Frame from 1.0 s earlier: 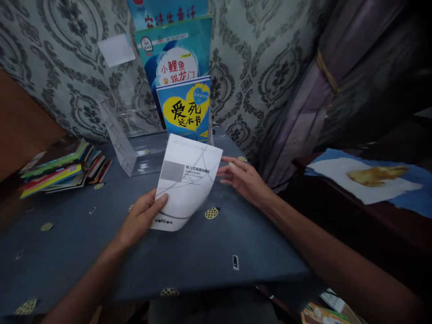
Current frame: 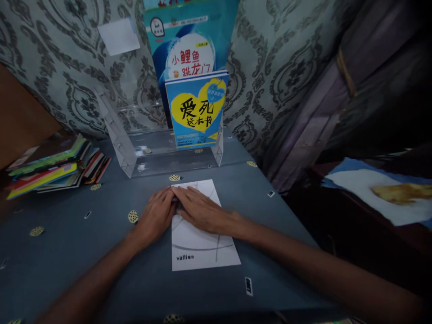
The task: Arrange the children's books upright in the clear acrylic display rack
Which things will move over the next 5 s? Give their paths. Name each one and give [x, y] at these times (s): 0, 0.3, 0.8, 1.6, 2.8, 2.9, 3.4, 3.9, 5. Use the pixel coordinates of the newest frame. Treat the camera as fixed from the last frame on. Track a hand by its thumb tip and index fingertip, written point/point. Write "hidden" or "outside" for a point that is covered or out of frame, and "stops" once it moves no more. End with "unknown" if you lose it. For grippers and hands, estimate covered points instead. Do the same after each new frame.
white Vatti booklet: [201, 225] [202, 224] [201, 222] [202, 215] [198, 221] [199, 221] [200, 225] [201, 224] [199, 184]
left hand: [174, 202]/[179, 197] [174, 202]/[179, 198] [178, 200]/[184, 196] [217, 277]/[242, 300] [175, 199]/[183, 195] [175, 199]/[184, 195] [173, 207]/[178, 196] [171, 184]/[166, 176] [183, 183]/[188, 171]
right hand: [179, 211]/[167, 192] [194, 200]/[186, 189] [208, 178]/[207, 185] [210, 178]/[212, 187] [211, 277]/[192, 269] [225, 266]/[209, 261] [215, 218]/[205, 203] [216, 219]/[206, 207] [221, 180]/[218, 183]

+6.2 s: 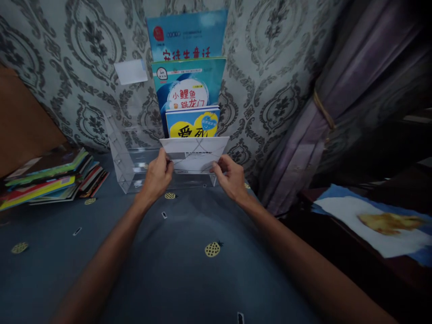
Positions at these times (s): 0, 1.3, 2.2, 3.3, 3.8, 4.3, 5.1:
left hand: [171, 163]/[174, 157] [174, 165]/[176, 168] stops

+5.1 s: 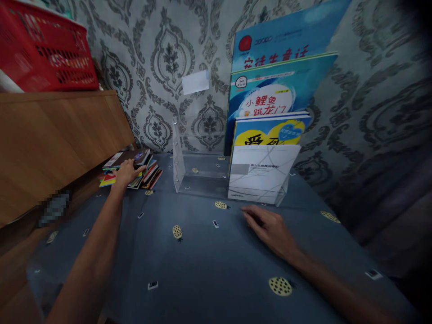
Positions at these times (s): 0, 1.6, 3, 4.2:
paperback with blue illustrated front and dark brown back: [126, 160] [130, 179] [197, 250] [259, 270]
left hand: [143, 164]/[135, 160] [122, 184]/[123, 181] [186, 240]/[184, 217] [229, 234]/[232, 222]
right hand: [246, 214]/[239, 212] [246, 214]/[239, 213] [246, 214]/[239, 212] [269, 219]/[258, 215]

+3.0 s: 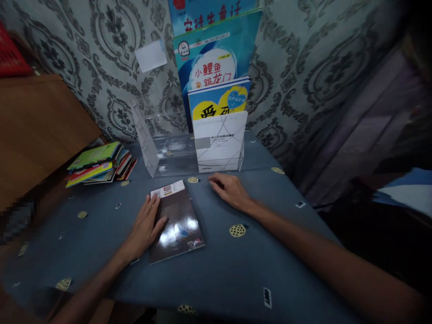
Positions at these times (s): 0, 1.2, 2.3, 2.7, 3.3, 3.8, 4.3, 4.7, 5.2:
paperback with blue illustrated front and dark brown back: [174, 221] [219, 225] [219, 223] [218, 219] [218, 221] [215, 221] [215, 222] [218, 225] [218, 225]
left hand: [164, 217]/[161, 198] [199, 201]/[201, 192] [231, 224]/[242, 217] [232, 258]/[255, 258] [235, 266]/[253, 259] [204, 270]/[224, 268] [187, 238]/[198, 237] [188, 194]/[198, 189] [189, 195]/[201, 189]
right hand: [212, 182]/[207, 182] [230, 182]/[222, 180] [230, 181]/[222, 178] [230, 184]/[221, 180] [220, 209]/[214, 192] [224, 243]/[216, 216] [224, 254]/[211, 228] [220, 202]/[211, 190] [222, 201]/[213, 189]

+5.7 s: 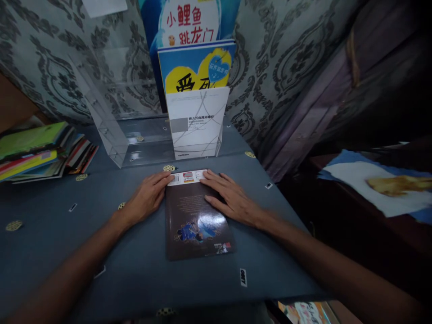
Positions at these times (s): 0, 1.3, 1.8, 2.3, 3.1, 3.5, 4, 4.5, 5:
paperback with blue illustrated front and dark brown back: [196, 213] [196, 214] [197, 213] [197, 215] [188, 221] [188, 221] [187, 219] [187, 217] [188, 205]
left hand: [164, 187]/[176, 177] [162, 213]/[187, 210] [161, 203]/[185, 195] [180, 181]/[181, 181] [221, 193]/[211, 182] [216, 184]/[211, 182] [220, 195]/[209, 186] [183, 203]/[189, 187] [192, 224]/[219, 228]
right hand: [206, 197]/[198, 181] [218, 222]/[205, 200] [218, 222]/[205, 200] [203, 184]/[193, 175] [222, 162]/[213, 164] [224, 159]/[217, 163] [220, 170]/[213, 173] [214, 193]/[208, 192] [209, 188]/[199, 184]

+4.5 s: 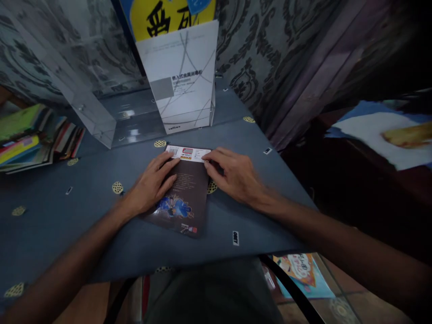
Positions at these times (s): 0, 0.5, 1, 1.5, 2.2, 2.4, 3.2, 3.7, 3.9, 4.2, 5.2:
paperback with blue illustrated front and dark brown back: [180, 189] [181, 178] [178, 181] [177, 186] [182, 193] [183, 195] [178, 183] [189, 187] [190, 189] [192, 188] [187, 189]
left hand: [174, 176]/[181, 160] [185, 196]/[213, 196] [162, 219]/[193, 217] [153, 225]/[164, 205] [151, 225]/[167, 212] [155, 224]/[166, 213] [143, 144]/[141, 140] [155, 161]/[161, 157] [157, 161]/[163, 157] [155, 161]/[159, 151] [196, 167]/[203, 157]
right hand: [207, 163]/[201, 162] [202, 159]/[191, 156] [199, 205]/[190, 186] [204, 219]/[191, 198] [208, 221]/[196, 194] [209, 222]/[201, 195] [188, 179]/[189, 155] [198, 176]/[202, 166] [186, 172]/[178, 163] [165, 174]/[155, 166] [194, 132]/[189, 140]

